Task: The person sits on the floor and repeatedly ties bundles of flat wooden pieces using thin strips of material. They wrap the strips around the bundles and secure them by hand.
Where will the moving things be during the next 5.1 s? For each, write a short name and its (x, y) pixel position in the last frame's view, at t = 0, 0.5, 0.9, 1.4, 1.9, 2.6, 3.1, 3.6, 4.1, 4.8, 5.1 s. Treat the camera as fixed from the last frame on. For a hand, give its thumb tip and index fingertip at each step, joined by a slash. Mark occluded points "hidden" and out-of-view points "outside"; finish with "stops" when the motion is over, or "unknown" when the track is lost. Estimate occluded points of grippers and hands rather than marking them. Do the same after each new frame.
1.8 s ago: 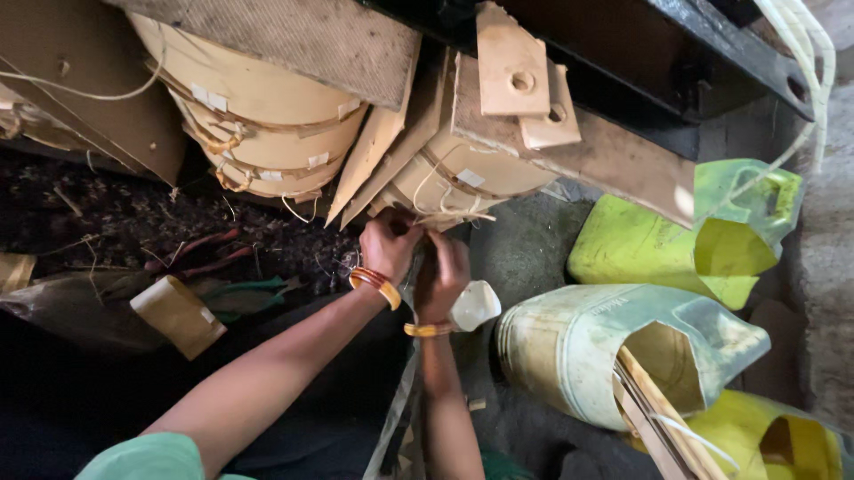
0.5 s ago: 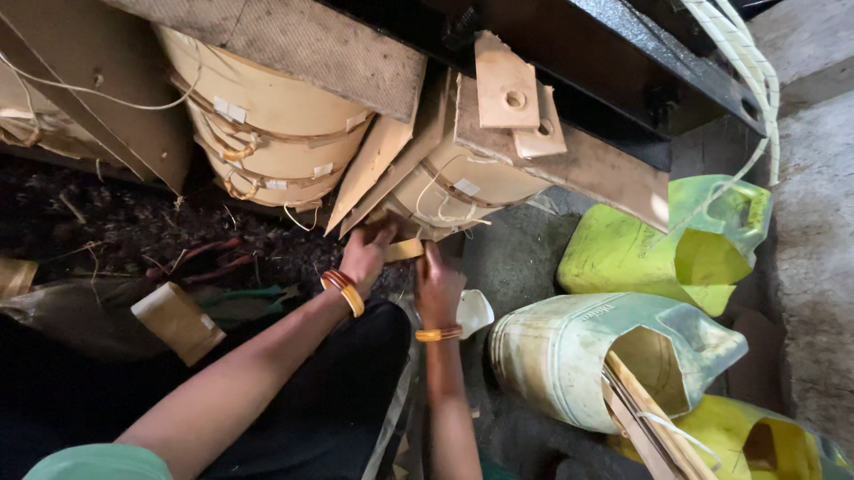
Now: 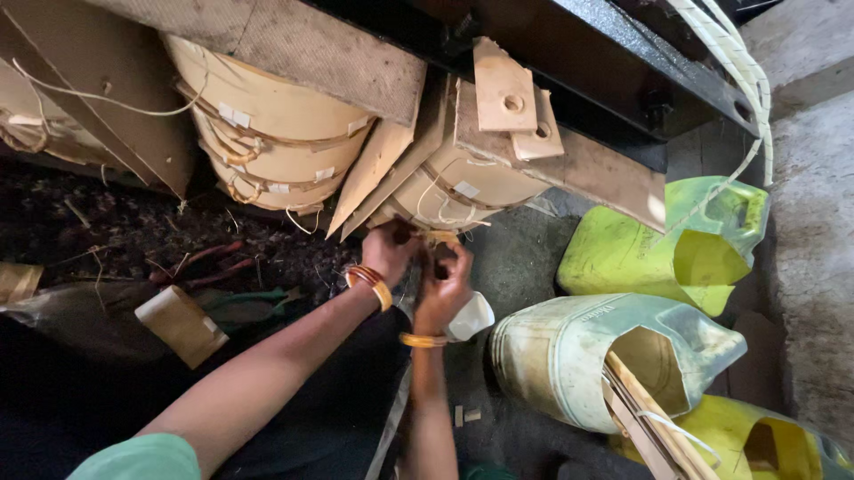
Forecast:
short tan paper strip: (438, 237) (433, 235) (412, 239) (426, 239) (430, 239) (409, 242) (414, 248) (407, 250) (410, 248) (415, 243) (418, 237)
left hand: (420, 238)/(412, 229) (417, 234)/(408, 228) (402, 244)/(401, 230) (401, 224)/(403, 224) (414, 241)/(406, 234) (413, 248)/(411, 237) (408, 245)/(407, 241) (393, 232)/(388, 234) (396, 230)/(393, 232) (391, 229)/(396, 226) (411, 239)/(421, 232)
right hand: (425, 252)/(443, 239) (410, 251)/(427, 234) (419, 243)/(419, 235) (419, 254)/(427, 239) (403, 269)/(429, 250) (419, 267)/(423, 245) (439, 330)/(467, 311) (439, 330)/(465, 309) (447, 323)/(466, 302) (414, 253)/(425, 244) (425, 244)/(426, 232)

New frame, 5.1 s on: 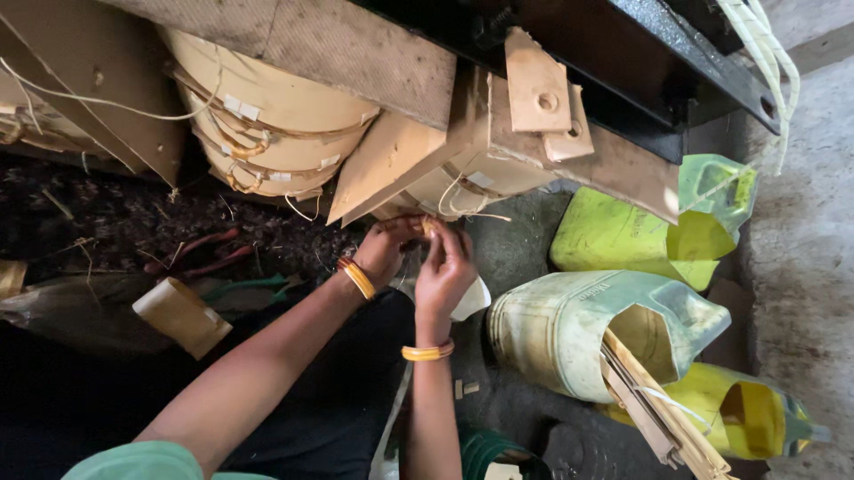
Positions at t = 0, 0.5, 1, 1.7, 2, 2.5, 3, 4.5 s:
left hand: (417, 227)/(426, 219) (420, 232)/(419, 222) (415, 235)/(409, 224) (421, 236)/(430, 227) (421, 235)/(426, 228) (420, 234)/(419, 220) (417, 234)/(413, 231) (229, 172)/(236, 164)
right hand: (435, 233)/(436, 220) (435, 264)/(443, 247) (419, 253)/(431, 235) (435, 234)/(435, 234) (437, 235)/(436, 236) (422, 253)/(426, 228) (418, 246)/(432, 227) (214, 158)/(228, 153)

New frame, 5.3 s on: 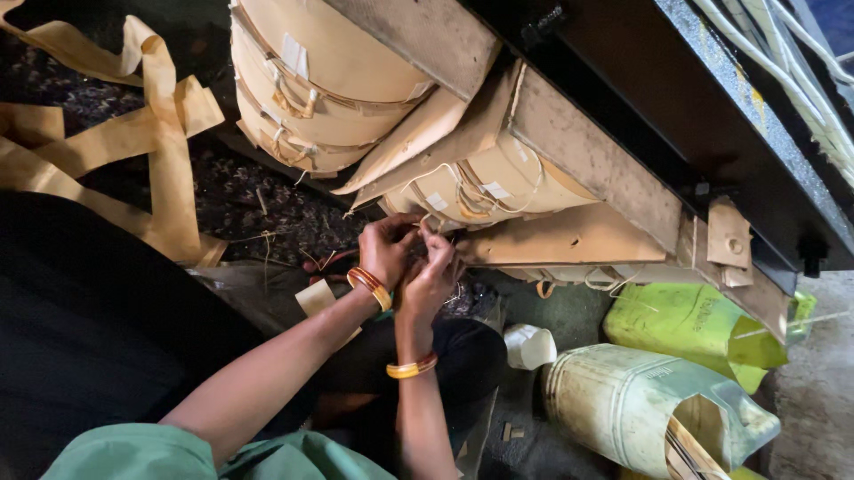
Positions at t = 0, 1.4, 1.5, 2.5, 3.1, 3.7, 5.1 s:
long folded tan paper strip: (318, 301) (318, 301) (318, 301) (318, 301) (340, 316) (415, 350) (464, 383)
left hand: (416, 231)/(416, 217) (456, 211)/(461, 189) (457, 210)/(461, 189) (413, 221)/(409, 211) (421, 226)/(409, 209) (421, 351)/(428, 335) (422, 347)/(441, 347)
right hand: (426, 255)/(432, 241) (471, 211)/(470, 203) (467, 206)/(471, 202) (475, 257)/(487, 240) (350, 317)/(362, 308) (452, 358)/(454, 345) (511, 422)/(505, 418)

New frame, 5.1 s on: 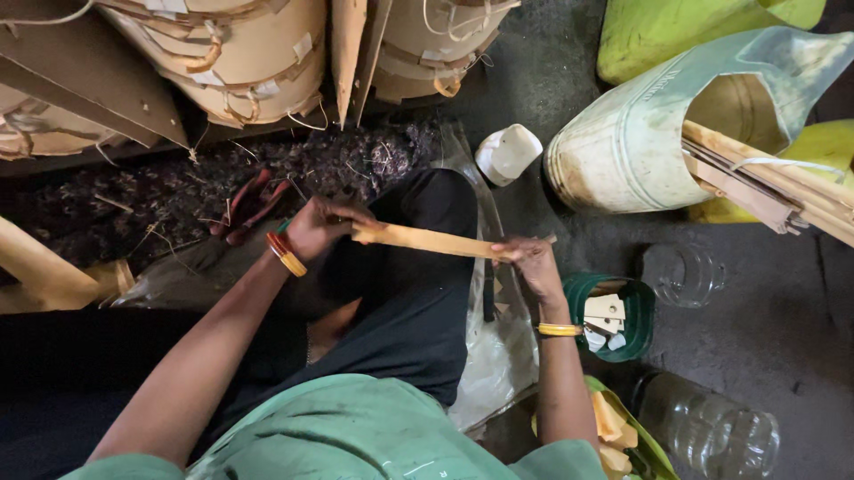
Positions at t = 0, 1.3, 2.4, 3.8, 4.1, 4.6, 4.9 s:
long folded tan paper strip: (430, 241) (431, 243) (397, 247) (379, 179) (402, 186) (445, 203) (452, 202)
left hand: (354, 233)/(372, 223) (365, 208)/(376, 188) (330, 220)/(333, 216) (353, 164)/(354, 159) (399, 167)/(401, 163) (457, 172)/(461, 152) (458, 173)/(467, 151)
right hand: (508, 251)/(500, 251) (503, 255)/(505, 253) (438, 264)/(443, 264) (515, 207)/(543, 175) (511, 181)/(521, 155) (509, 188)/(509, 166) (515, 180)/(509, 166)

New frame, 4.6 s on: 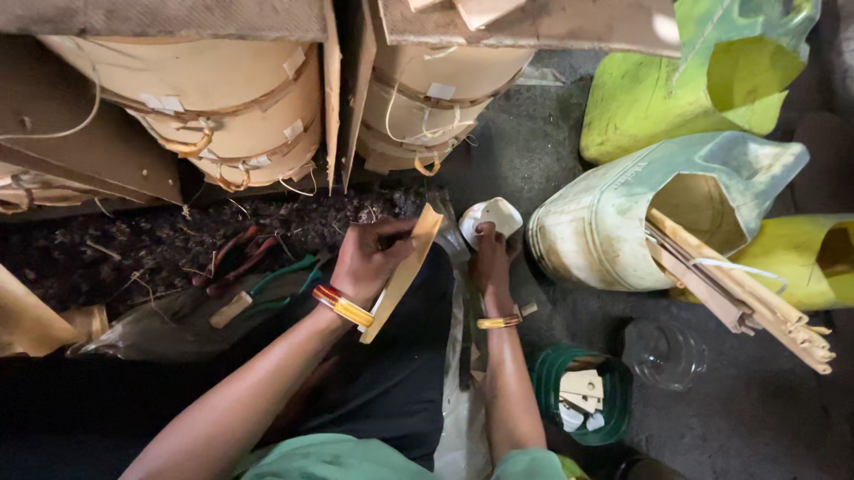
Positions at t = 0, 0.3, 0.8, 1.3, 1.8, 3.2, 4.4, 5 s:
long folded tan paper strip: (403, 271) (409, 269) (423, 262) (428, 243) (419, 242) (435, 167) (433, 198) (456, 174)
left hand: (412, 243)/(419, 223) (416, 243)/(427, 222) (434, 228)/(441, 204) (430, 214)/(429, 184) (418, 206)/(424, 182) (423, 127)/(431, 87) (409, 190)/(425, 151) (421, 155)/(427, 127)
right hand: (484, 250)/(484, 228) (487, 243)/(482, 229) (470, 255)/(459, 237) (475, 216)/(487, 199) (473, 217)/(463, 198) (443, 135)/(438, 125) (447, 159)/(442, 148) (452, 174)/(455, 153)

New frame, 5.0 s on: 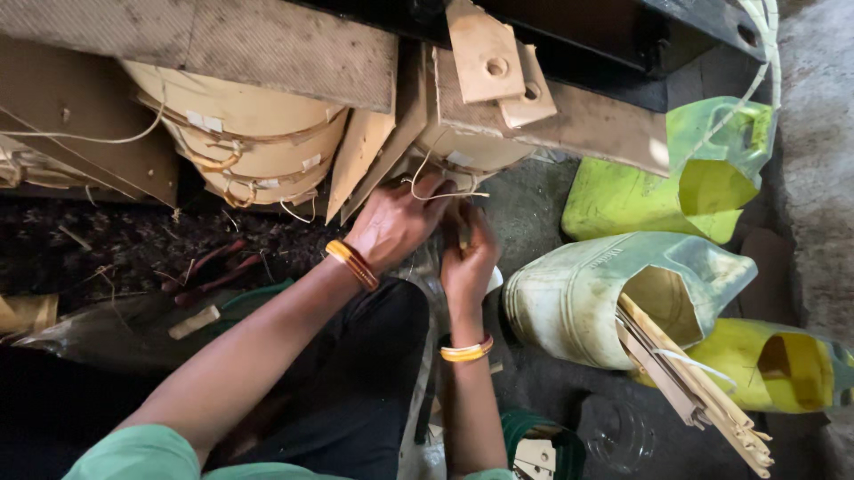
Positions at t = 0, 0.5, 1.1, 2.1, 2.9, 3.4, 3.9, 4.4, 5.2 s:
long folded tan paper strip: (460, 233) (457, 222) (460, 226) (462, 183) (473, 226) (490, 207) (465, 183) (450, 169) (431, 152)
left hand: (433, 212)/(444, 188) (435, 222)/(450, 197) (439, 202)/(440, 189) (447, 214)/(456, 189) (440, 219)/(461, 193) (441, 206)/(435, 189) (450, 211)/(450, 191) (450, 235)/(478, 212) (450, 192)/(453, 179)
right hand: (454, 231)/(460, 213) (460, 218)/(451, 225) (466, 203)/(468, 190) (452, 219)/(469, 200) (482, 238)/(471, 254) (469, 210)/(472, 195) (468, 201)/(468, 190) (449, 203)/(473, 178) (464, 208)/(460, 190)

